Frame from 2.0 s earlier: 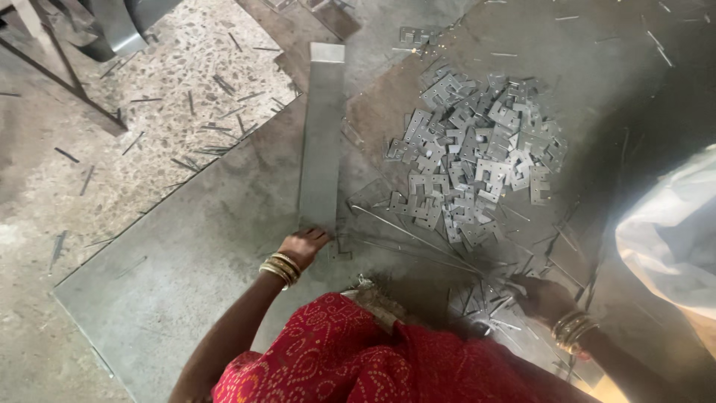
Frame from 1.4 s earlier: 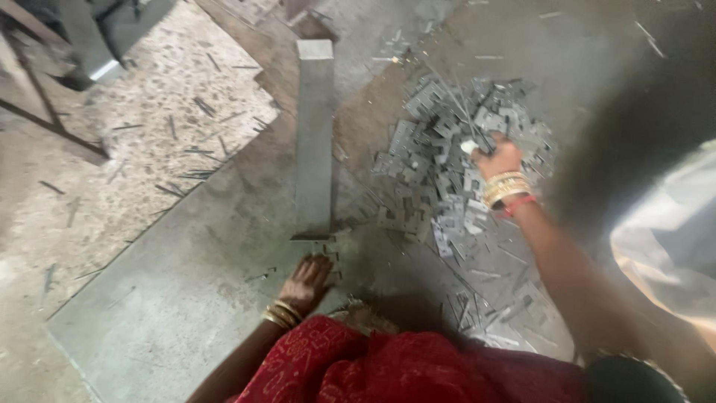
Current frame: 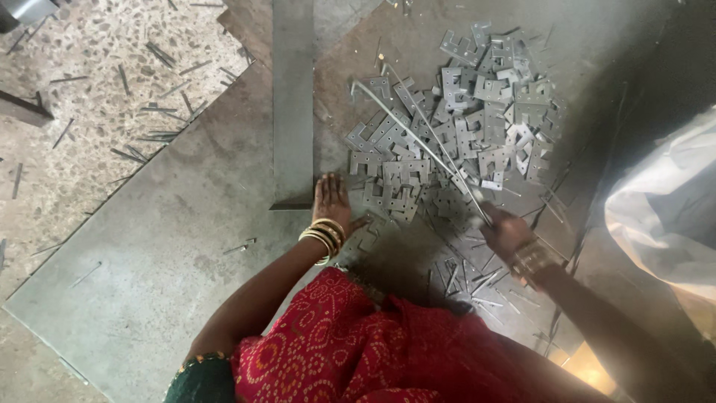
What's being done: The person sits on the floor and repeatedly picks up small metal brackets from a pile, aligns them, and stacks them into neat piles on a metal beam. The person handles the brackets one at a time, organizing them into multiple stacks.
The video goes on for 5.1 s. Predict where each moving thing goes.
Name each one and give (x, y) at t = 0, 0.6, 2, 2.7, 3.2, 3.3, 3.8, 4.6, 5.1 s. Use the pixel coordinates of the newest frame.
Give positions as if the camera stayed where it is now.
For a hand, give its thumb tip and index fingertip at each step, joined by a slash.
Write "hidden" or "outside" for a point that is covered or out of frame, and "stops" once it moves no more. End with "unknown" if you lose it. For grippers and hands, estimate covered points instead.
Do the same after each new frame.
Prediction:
bent wire fork with hooked ends: (431, 146) (503, 233) (491, 205) (478, 231) (531, 246) (572, 248) (577, 218) stops
stack of E-shaped metal brackets: hidden hidden hidden hidden hidden hidden hidden (444, 257) (413, 237)
left hand: (372, 220)/(341, 175) (355, 249)/(354, 207) (308, 239)/(327, 219) (334, 275)/(344, 251) outside unknown
right hand: (479, 224)/(478, 203) (565, 290)/(577, 283) (465, 254)/(485, 242) (438, 298)/(465, 276) (508, 292)/(529, 275) (528, 290)/(547, 273) (524, 277)/(520, 259) (498, 235)/(500, 225) (503, 191)/(511, 181)

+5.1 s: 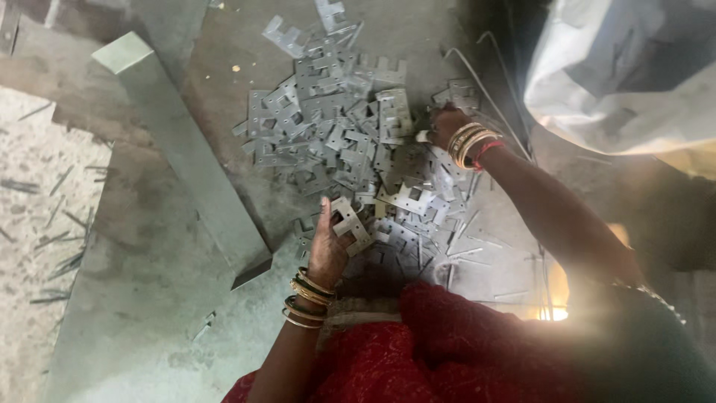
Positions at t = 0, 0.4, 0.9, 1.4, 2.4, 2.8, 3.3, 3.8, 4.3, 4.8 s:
stack of E-shaped metal brackets: (350, 226) (348, 220) (357, 199) (356, 205) (349, 212) (350, 217) (348, 212) (352, 218) stops
E-shaped metal bracket: hidden hidden hidden (441, 148) (378, 173) hidden hidden hidden hidden hidden
E-shaped metal bracket: (412, 199) (412, 199) (412, 199) (412, 199) (412, 199) (412, 199) (394, 186) (375, 202) hidden hidden
left hand: (321, 202)/(353, 204) (320, 201)/(353, 200) (338, 186)/(368, 184) (317, 193)/(359, 180) (311, 197)/(352, 183) (313, 200)/(355, 190) (312, 197)/(350, 187) (314, 199)/(355, 190) (314, 203)/(358, 194) (313, 205)/(357, 196)
right hand: (428, 127)/(432, 111) (444, 115)/(428, 106) (437, 157)/(445, 147) (438, 162)/(440, 146) (402, 171)/(392, 152) (419, 168)/(408, 149) (409, 198)/(414, 184) (400, 196)/(395, 185) (407, 160)/(414, 157) (423, 153)/(418, 128)

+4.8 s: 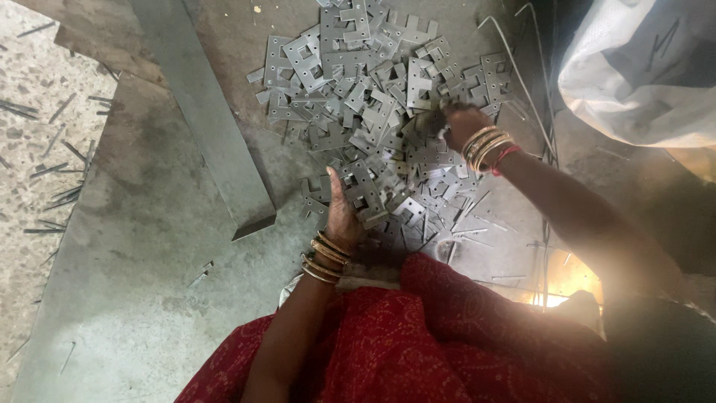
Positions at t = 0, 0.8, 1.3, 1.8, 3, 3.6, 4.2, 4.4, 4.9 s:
stack of E-shaped metal brackets: (362, 193) (366, 195) (362, 193) (358, 198) (364, 197) (371, 206) (366, 200) (369, 201) (360, 198)
E-shaped metal bracket: hidden hidden hidden hidden (441, 111) (383, 193) hidden hidden hidden
E-shaped metal bracket: hidden hidden hidden hidden hidden hidden (429, 128) (362, 182) hidden
right hand: (441, 131)/(439, 104) (425, 159)/(420, 146) (438, 136)/(441, 132) (443, 85)/(448, 54) (439, 131)/(452, 114) (416, 184)/(408, 165) (443, 136)/(440, 129) (427, 160)/(424, 143) (428, 156)/(422, 137)

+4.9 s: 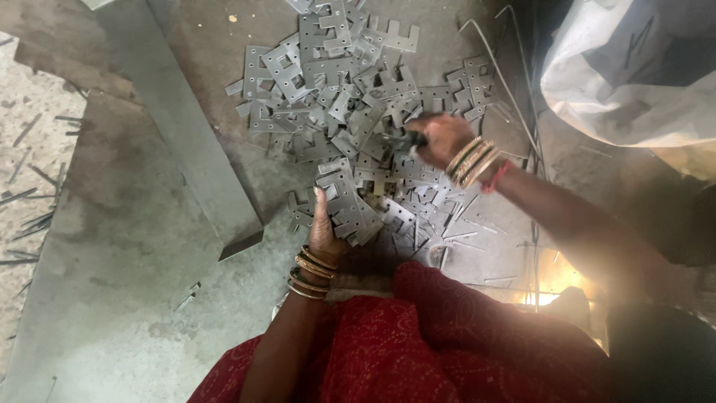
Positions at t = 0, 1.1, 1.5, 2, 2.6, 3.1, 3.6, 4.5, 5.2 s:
stack of E-shaped metal brackets: (349, 206) (363, 216) (350, 216) (350, 205) (351, 208) (355, 215) (357, 213) (353, 218) (360, 209)
left hand: (313, 189)/(351, 185) (333, 184)/(359, 187) (332, 190)/(356, 189) (341, 194)/(355, 191) (338, 197)/(350, 189) (331, 189)/(358, 191) (336, 199)/(360, 189) stops
right hand: (415, 161)/(409, 141) (416, 164)/(397, 153) (436, 139)/(436, 119) (417, 189)/(425, 165) (435, 183)/(425, 174) (440, 176)/(422, 157) (434, 158)/(418, 147) (419, 146)/(408, 110) (423, 154)/(420, 137)

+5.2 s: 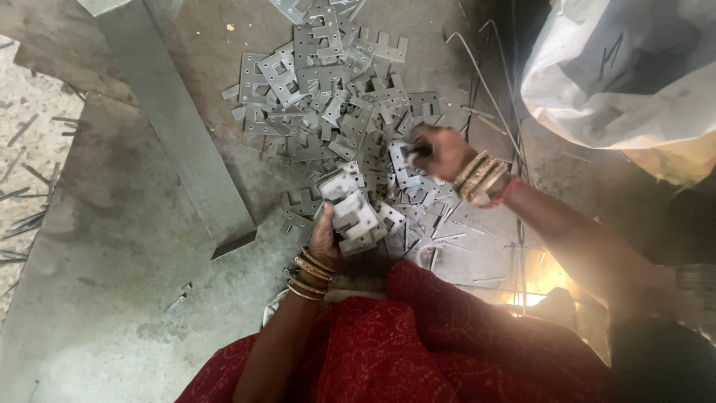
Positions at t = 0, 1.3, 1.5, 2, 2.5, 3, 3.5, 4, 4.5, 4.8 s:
stack of E-shaped metal brackets: (351, 213) (345, 216) (340, 218) (338, 209) (331, 215) (344, 218) (336, 209) (259, 187) (254, 190) (247, 189)
left hand: (326, 201)/(353, 194) (326, 197)/(351, 195) (340, 201)/(357, 201) (322, 199)/(343, 194) (321, 195)/(341, 194) (331, 200)/(348, 199) (317, 189)/(340, 187) (263, 175)/(270, 168) (256, 208)/(250, 185) (265, 204)/(250, 172)
right hand: (412, 159)/(409, 143) (401, 170)/(406, 144) (400, 173)/(411, 147) (400, 183)/(396, 165) (410, 171)/(405, 165) (419, 184)/(416, 157) (398, 165)/(387, 164) (340, 172)/(312, 140) (269, 209)/(249, 157) (263, 206)/(242, 164)

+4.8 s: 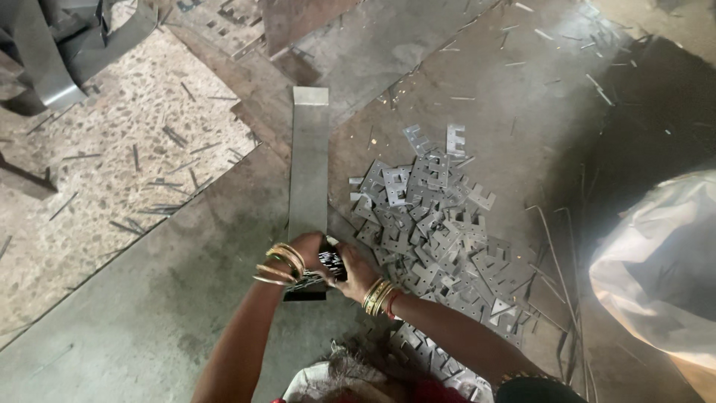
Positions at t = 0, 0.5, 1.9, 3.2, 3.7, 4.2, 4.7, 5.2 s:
long metal beam with bent ends: (309, 188) (309, 188) (309, 188) (309, 204) stops
stack of E-shaped metal brackets: (331, 261) (308, 262) (304, 265) (310, 123) stops
E-shaped metal bracket: (455, 139) (455, 139) (455, 139) (455, 139) (456, 141) (434, 158) hidden hidden
left hand: (330, 279)/(329, 248) (258, 227)/(288, 227) (277, 237)/(295, 235) (355, 339)/(332, 328) (354, 318)/(344, 308) (375, 321)/(366, 309) (391, 261)/(384, 271) (342, 239)/(377, 250)
right hand: (328, 281)/(330, 239) (311, 274)/(324, 222) (319, 280)/(310, 231) (344, 153)/(355, 112) (443, 154)/(458, 148) (443, 168)/(437, 153) (451, 218)/(437, 201) (418, 204)/(434, 198)

